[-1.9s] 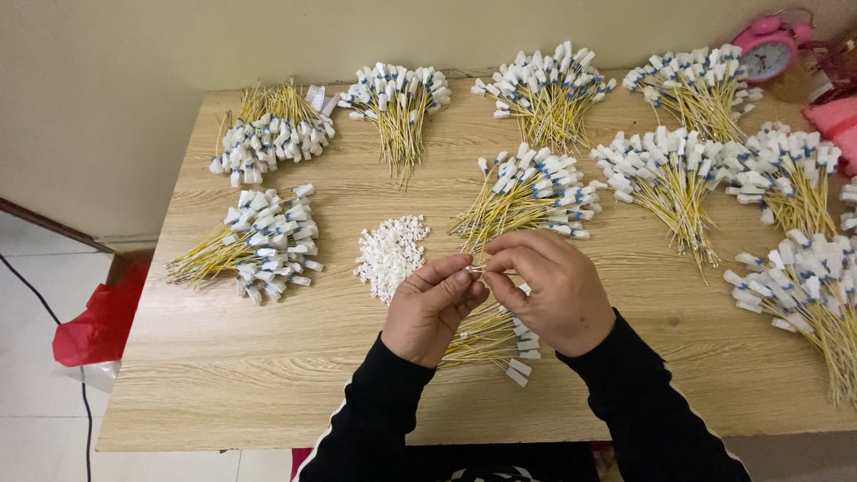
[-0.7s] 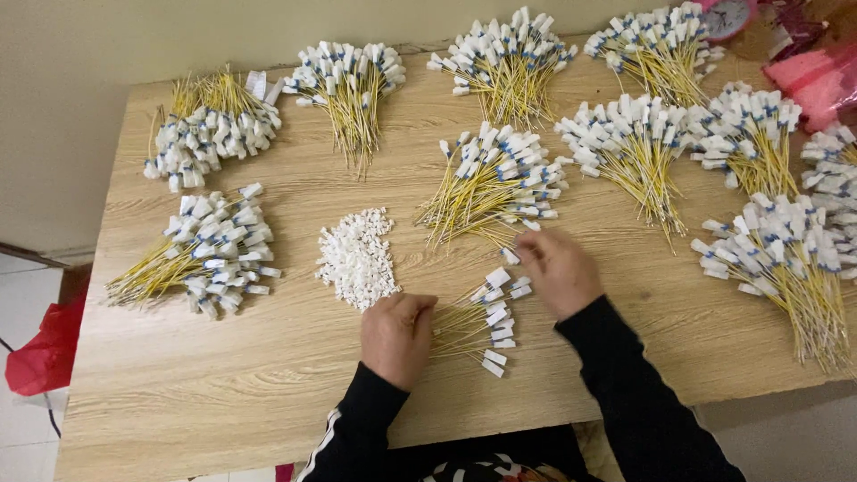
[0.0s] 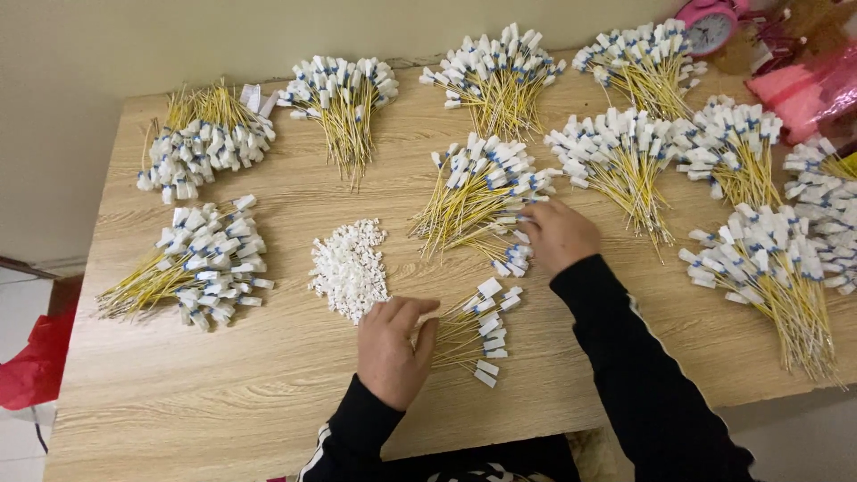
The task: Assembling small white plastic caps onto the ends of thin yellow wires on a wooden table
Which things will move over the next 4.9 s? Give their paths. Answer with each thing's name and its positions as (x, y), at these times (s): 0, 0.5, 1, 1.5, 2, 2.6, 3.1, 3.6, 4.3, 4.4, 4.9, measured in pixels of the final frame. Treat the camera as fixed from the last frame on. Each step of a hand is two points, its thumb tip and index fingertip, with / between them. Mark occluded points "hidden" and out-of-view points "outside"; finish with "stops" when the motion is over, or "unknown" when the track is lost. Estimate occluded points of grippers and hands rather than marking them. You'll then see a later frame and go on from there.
yellow wire with white connector: (495, 221) (487, 278) (466, 272) (468, 305) (489, 273) (499, 265) (480, 287) (477, 291) (479, 299) stops
small white plastic cap: hidden hidden hidden hidden hidden (391, 213) (424, 279) (432, 281) (433, 284) stops
left hand: (433, 318)/(437, 304) (500, 283)/(497, 266) (432, 280)/(435, 281) (444, 313)/(446, 314) (380, 218)/(369, 214) (393, 212)/(390, 208) (426, 285)/(425, 264) (426, 285)/(429, 270) (428, 288)/(433, 271) (428, 289)/(433, 272) (433, 288)/(438, 276)
right hand: (520, 223)/(522, 214) (517, 275)/(512, 258) (516, 256)/(515, 231) (456, 292)/(450, 295) (467, 275)/(466, 276) (472, 265)/(472, 263) (455, 285)/(455, 278) (450, 289)/(450, 287) (449, 285)/(446, 295) (448, 285)/(445, 295) (446, 292)/(441, 292)

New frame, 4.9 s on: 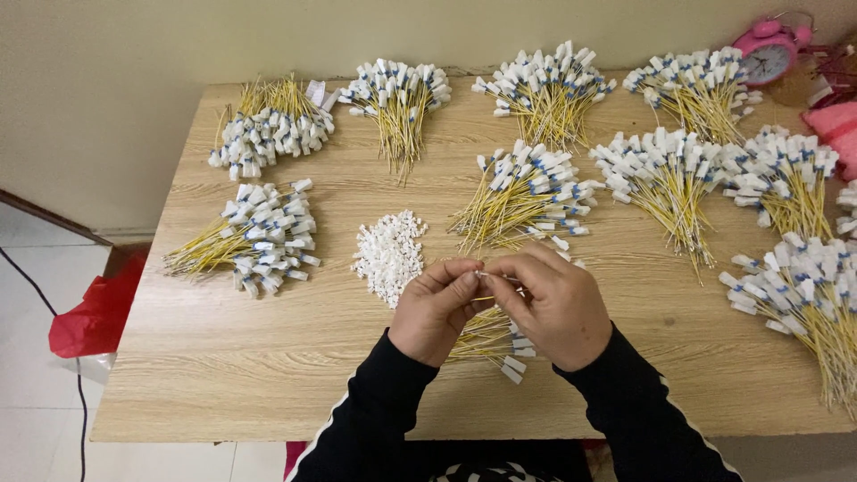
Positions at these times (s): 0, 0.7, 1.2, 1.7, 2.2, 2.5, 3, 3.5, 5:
yellow wire with white connector: (517, 285) (533, 282) (543, 279) (499, 303) (498, 299) (498, 299) hidden hidden hidden
yellow wire with white connector: hidden hidden hidden hidden (550, 226) (559, 234) (526, 281) (504, 281) (539, 262)
left hand: (473, 275)/(479, 265) (472, 276)/(478, 264) (475, 279)/(479, 268) (472, 303)/(472, 292) (457, 308)/(460, 294) (482, 290)/(488, 274) (535, 288)/(531, 277) (481, 291)/(483, 289) (473, 246)/(466, 236)
right hand: (490, 274)/(486, 273) (497, 273)/(500, 276) (498, 273)/(502, 280) (492, 294)/(488, 290) (573, 233)/(580, 219) (592, 245)/(595, 233) (564, 285)/(561, 275) (532, 279)/(529, 264) (510, 257)/(507, 258)

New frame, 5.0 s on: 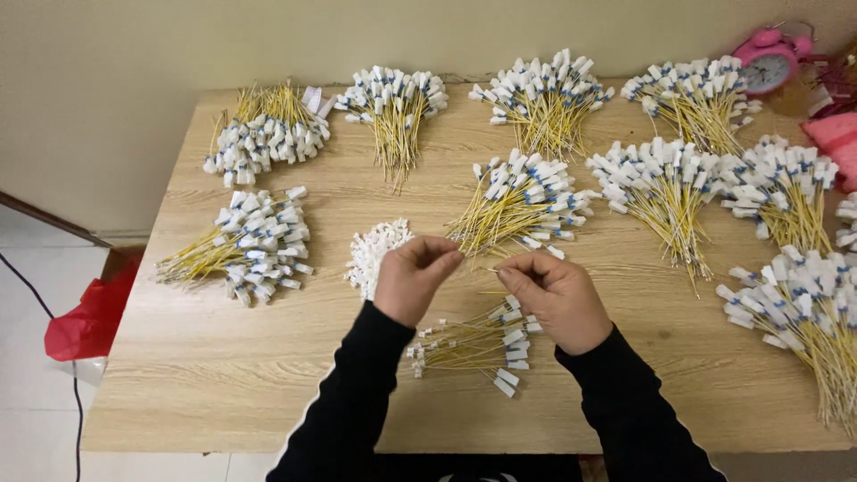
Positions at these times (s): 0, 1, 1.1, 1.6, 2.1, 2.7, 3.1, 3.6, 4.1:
yellow wire with white connector: (533, 277) (509, 291) (511, 292) (509, 298) (510, 294) (526, 287) (527, 297) (483, 314) (483, 314)
small white plastic cap: (461, 252) (469, 283) (470, 284) (470, 280) (471, 281) (477, 284) (478, 294) hidden hidden
left hand: (467, 259)/(460, 248) (463, 284)/(470, 271) (465, 284)/(472, 272) (464, 280)/(472, 270) (463, 281)/(471, 271) (471, 284)/(477, 274) (477, 293)/(481, 283) (446, 324)/(449, 317) (464, 325)/(466, 312)
right hand: (503, 272)/(501, 273) (485, 287)/(488, 289) (485, 287)/(488, 291) (483, 292)/(472, 286) (486, 289)/(489, 287) (495, 282)/(494, 291) (490, 294)/(489, 300) (562, 269)/(565, 260) (527, 295)/(533, 283)

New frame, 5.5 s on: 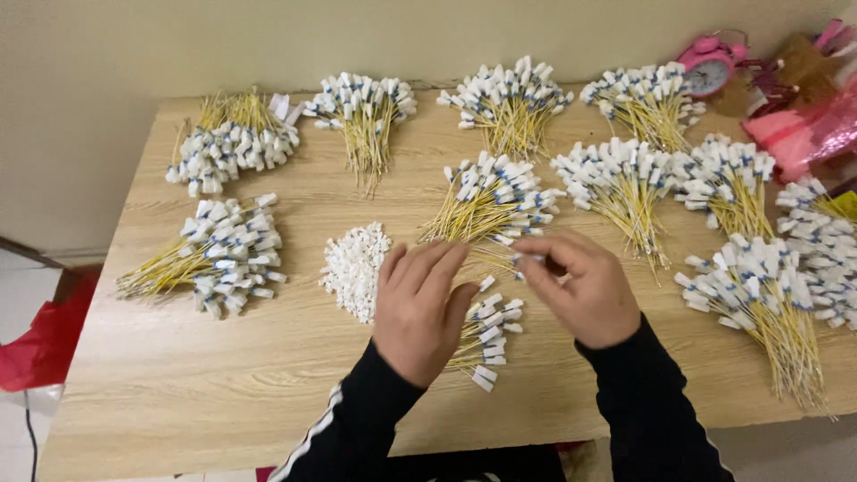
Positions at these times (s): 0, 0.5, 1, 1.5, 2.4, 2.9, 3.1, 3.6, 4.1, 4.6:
yellow wire with white connector: (485, 252) (499, 274) (485, 301) (497, 297) (501, 277) (488, 291) (489, 292) (483, 296) stops
small white plastic cap: hidden hidden hidden hidden (413, 246) (433, 283) (436, 284) (442, 291) (442, 290) (447, 294)
left hand: (478, 284)/(469, 245) (455, 291)/(459, 293) (451, 305)/(451, 308) (433, 303)/(429, 300) (415, 257)/(412, 250) (437, 291)/(427, 276) (435, 291)/(430, 278) (437, 296)/(441, 283) (437, 295)/(441, 280) (445, 297)/(447, 283)
right hand: (522, 266)/(516, 250) (551, 261)/(548, 246) (459, 300)/(452, 298) (471, 294)/(470, 296) (473, 275)/(472, 273) (458, 289)/(457, 285) (461, 290)/(461, 287) (456, 289)/(459, 294) stops

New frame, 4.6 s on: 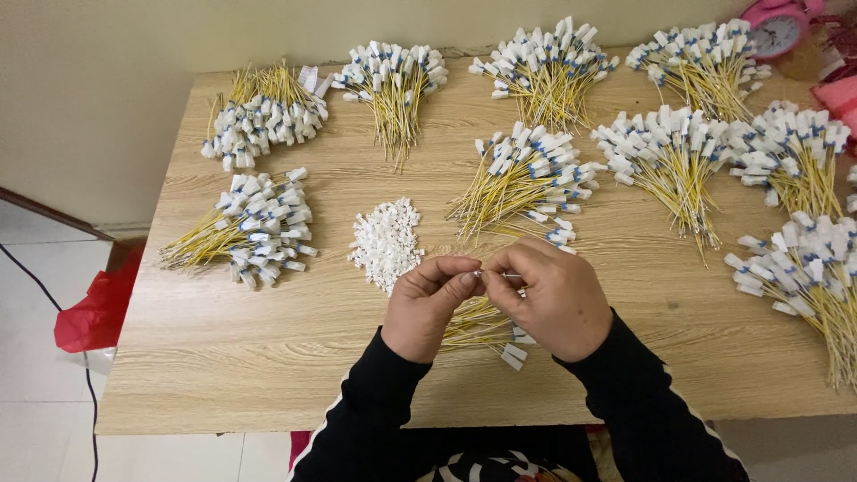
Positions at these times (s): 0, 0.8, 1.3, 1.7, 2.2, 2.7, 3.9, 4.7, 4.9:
yellow wire with white connector: (514, 278) (508, 273) (507, 277) (507, 283) (494, 287) (494, 287) hidden hidden hidden
yellow wire with white connector: hidden hidden hidden hidden (523, 240) (526, 245) (516, 264) (502, 294) (518, 276)
left hand: (474, 276)/(476, 262) (465, 268)/(469, 255) (466, 271)/(470, 258) (473, 278)/(475, 265) (445, 301)/(447, 294) (487, 322)/(491, 311) (467, 283)/(471, 284) (476, 306)/(476, 311) (440, 264)/(434, 257)
right hand: (484, 272)/(491, 278) (490, 271)/(485, 267) (495, 269)/(499, 277) (489, 275)/(494, 281) (570, 259)/(573, 247) (556, 270)/(564, 254) (576, 240)/(575, 230) (491, 294)/(490, 301) (498, 273)/(496, 279)

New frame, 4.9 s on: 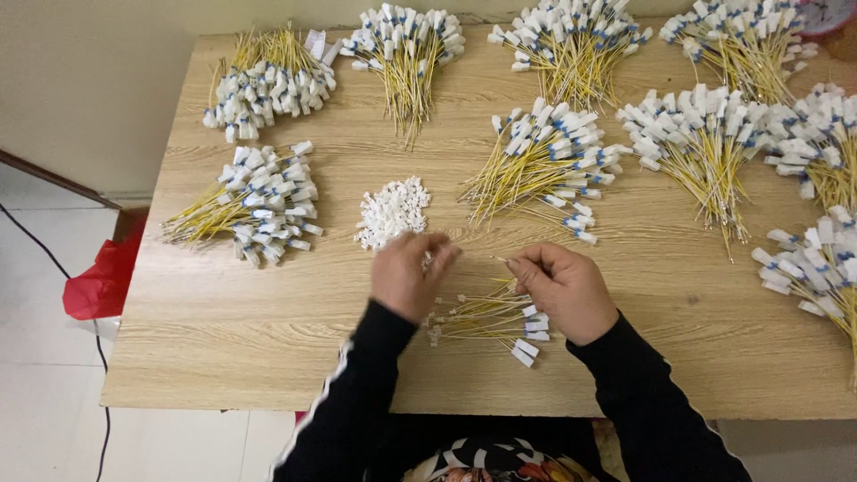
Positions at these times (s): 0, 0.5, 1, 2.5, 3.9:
yellow wire with white connector: (536, 266) (536, 264) (532, 272) (522, 283) (509, 290)
small white plastic cap: hidden hidden (467, 246) (479, 273) (475, 279)
left hand: (452, 249)/(446, 241) (438, 233)/(432, 233) (459, 249)/(465, 242) (474, 277)/(478, 262) (468, 282)/(474, 268)
right hand: (514, 261)/(511, 267) (509, 258)/(508, 259) (502, 265)/(501, 261) (498, 279)/(501, 282) (495, 281)/(500, 292)

